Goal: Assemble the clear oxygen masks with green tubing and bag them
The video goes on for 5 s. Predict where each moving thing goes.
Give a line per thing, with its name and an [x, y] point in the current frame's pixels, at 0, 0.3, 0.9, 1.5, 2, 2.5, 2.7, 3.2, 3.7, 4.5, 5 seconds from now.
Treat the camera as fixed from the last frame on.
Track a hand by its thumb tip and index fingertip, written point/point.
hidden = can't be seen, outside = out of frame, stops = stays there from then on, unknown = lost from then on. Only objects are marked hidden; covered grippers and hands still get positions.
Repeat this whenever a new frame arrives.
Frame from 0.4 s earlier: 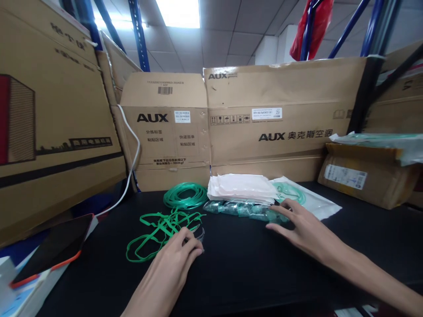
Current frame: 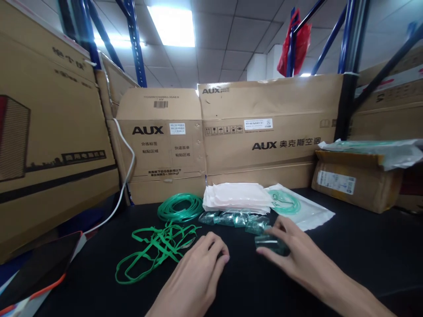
clear green oxygen mask: [270, 244] [257, 226] [259, 254] [253, 259] [252, 256] [246, 228] [245, 230] [243, 226] [246, 224] [248, 226] [248, 227]
metal nose clip: hidden hidden hidden hidden [243, 263] [234, 220] [235, 217] [234, 217] [237, 218] [242, 219] [243, 222]
left hand: [221, 254]/[229, 264] [235, 243]/[242, 248] [237, 248]/[237, 255] [242, 256]/[243, 261] [239, 253]/[240, 259] [236, 226]/[229, 234] [237, 222]/[236, 224] [236, 221]/[235, 229] [236, 221]/[236, 238] [239, 225]/[243, 219] [240, 225]/[243, 222]
right hand: [260, 248]/[261, 235] [252, 240]/[251, 229] [265, 270]/[250, 244] [251, 265]/[239, 248] [250, 264]/[238, 252] [243, 239]/[233, 214] [239, 242]/[231, 207] [233, 237]/[227, 218] [242, 217]/[237, 210] [243, 225]/[243, 224] [243, 227]/[243, 226]

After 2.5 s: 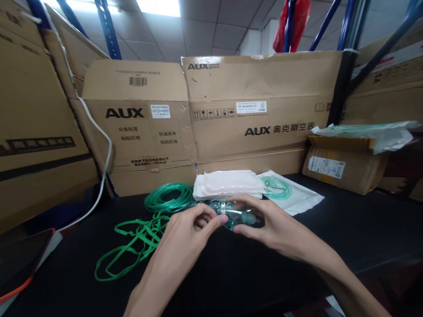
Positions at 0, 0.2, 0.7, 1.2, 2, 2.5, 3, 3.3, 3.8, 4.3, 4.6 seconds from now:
clear green oxygen mask: [237, 216] [235, 219] [232, 215] [235, 213] [237, 216] [237, 216] [237, 218] [237, 219] [236, 219] [231, 231] [238, 281]
metal nose clip: [223, 209] [224, 206] [223, 206] [226, 207] [231, 209] [231, 211] [232, 213] [232, 214] [232, 215] [233, 238] [246, 288]
left hand: [225, 215]/[218, 223] [226, 211]/[225, 213] [224, 210]/[224, 219] [225, 211]/[224, 228] [228, 214]/[232, 208] [229, 215]/[233, 211] [229, 217]/[234, 211] [228, 217]/[234, 208] [227, 221]/[232, 215] [229, 247]/[227, 247] [228, 285]/[238, 299]
right hand: [233, 229]/[222, 203] [228, 231]/[220, 196] [221, 228]/[216, 208] [231, 207]/[226, 199] [232, 215]/[232, 213] [232, 217]/[232, 216] [232, 219]/[235, 220] [233, 220]/[237, 223] [229, 229]/[234, 221] [233, 248]/[239, 243] [238, 296]/[244, 302]

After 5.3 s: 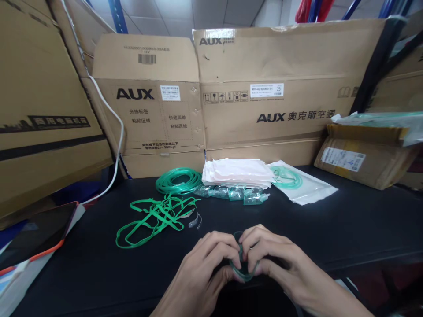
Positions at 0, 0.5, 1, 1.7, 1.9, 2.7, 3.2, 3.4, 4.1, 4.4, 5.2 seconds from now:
clear green oxygen mask: [242, 257] [240, 257] [239, 255] [239, 254] [239, 253] [241, 257] [242, 257] [242, 258] [245, 262] [245, 261] [245, 268]
left hand: [230, 263]/[240, 274] [229, 264]/[240, 279] [229, 265]/[238, 280] [233, 265]/[241, 274] [231, 261]/[239, 273] [220, 260]/[243, 281] [231, 267]/[246, 279] [230, 265]/[242, 280] [231, 266]/[246, 285] [230, 264]/[247, 283] [243, 291]/[249, 275]
right hand: [249, 267]/[253, 284] [249, 270]/[248, 283] [255, 264]/[242, 285] [255, 262]/[246, 286] [249, 263]/[246, 280] [253, 256]/[250, 280] [254, 255]/[254, 276] [251, 273]/[250, 279] [249, 274]/[255, 290] [248, 271]/[257, 288] [252, 268]/[247, 287]

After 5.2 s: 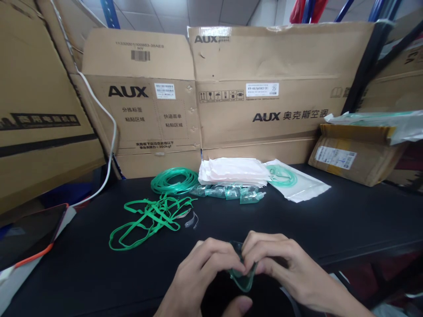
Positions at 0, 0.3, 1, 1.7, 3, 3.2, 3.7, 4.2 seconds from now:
clear green oxygen mask: [242, 266] [237, 261] [238, 264] [242, 267] [244, 269] [245, 269] [242, 269] [240, 248]
left hand: [240, 289]/[246, 273] [229, 272]/[241, 281] [233, 275]/[241, 279] [237, 276]/[239, 283] [233, 276]/[248, 296] [237, 277]/[251, 297] [246, 287]/[247, 296] [221, 256]/[229, 251]
right hand: [249, 266]/[244, 285] [246, 267]/[245, 280] [249, 270]/[247, 284] [248, 283]/[251, 298] [246, 279]/[253, 295] [248, 279]/[258, 296] [250, 277]/[259, 301] [241, 257]/[227, 238]

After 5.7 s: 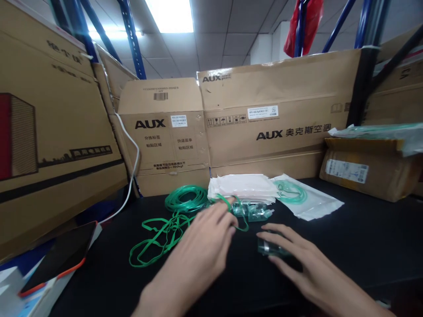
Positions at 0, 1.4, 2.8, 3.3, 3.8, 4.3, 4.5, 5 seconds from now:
clear green oxygen mask: [272, 247] hidden [274, 236] [281, 238] [266, 235] [261, 236] [260, 239] [257, 244]
metal nose clip: [266, 247] hidden hidden [274, 236] [264, 223] [259, 225] [258, 228] [253, 229]
green elastic strap: [228, 208] [264, 255] [257, 252] [256, 254] [255, 264] [259, 269] stops
left hand: [231, 230]/[236, 234] [242, 248]/[251, 249] [245, 221]/[247, 225] [236, 223]/[238, 225] [243, 235]/[245, 237] [250, 244]/[257, 249] [252, 246]/[259, 251] [251, 245]/[257, 262]
right hand: [271, 257]/[255, 238] [257, 216]/[254, 222] [251, 223]/[243, 222] [286, 245]/[273, 224] [268, 227]/[257, 223] [267, 233]/[257, 223] [265, 234]/[255, 226] [261, 252]/[254, 234]

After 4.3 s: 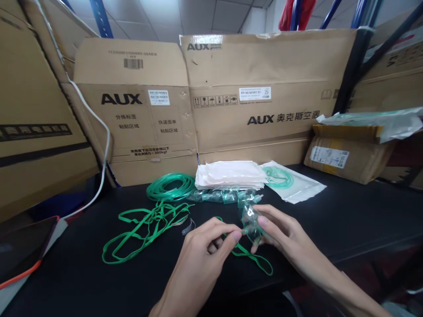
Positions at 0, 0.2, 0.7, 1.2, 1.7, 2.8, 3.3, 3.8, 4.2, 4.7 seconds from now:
clear green oxygen mask: [252, 222] [251, 225] [248, 230] [249, 229] [247, 227] [244, 236] [248, 232] [250, 233] [250, 230] [250, 226]
green elastic strap: [249, 254] [250, 256] [249, 258] [253, 263] [235, 244] [254, 230] [246, 246] [219, 252] [219, 250] [232, 253]
left hand: [240, 231]/[247, 235] [241, 233]/[248, 236] [241, 232]/[247, 248] [241, 234]/[244, 231] [244, 240]/[254, 227] [235, 242]/[246, 237] [239, 238]/[241, 225] [217, 209]/[221, 211] [222, 207]/[224, 214] [230, 209]/[227, 213]
right hand: [258, 218]/[247, 209] [256, 220]/[245, 212] [251, 238]/[245, 220] [255, 232]/[251, 238] [255, 234]/[250, 239] [285, 213]/[284, 218] [248, 232]/[244, 217] [246, 231]/[241, 219] [249, 231]/[242, 217] [252, 228]/[255, 219]

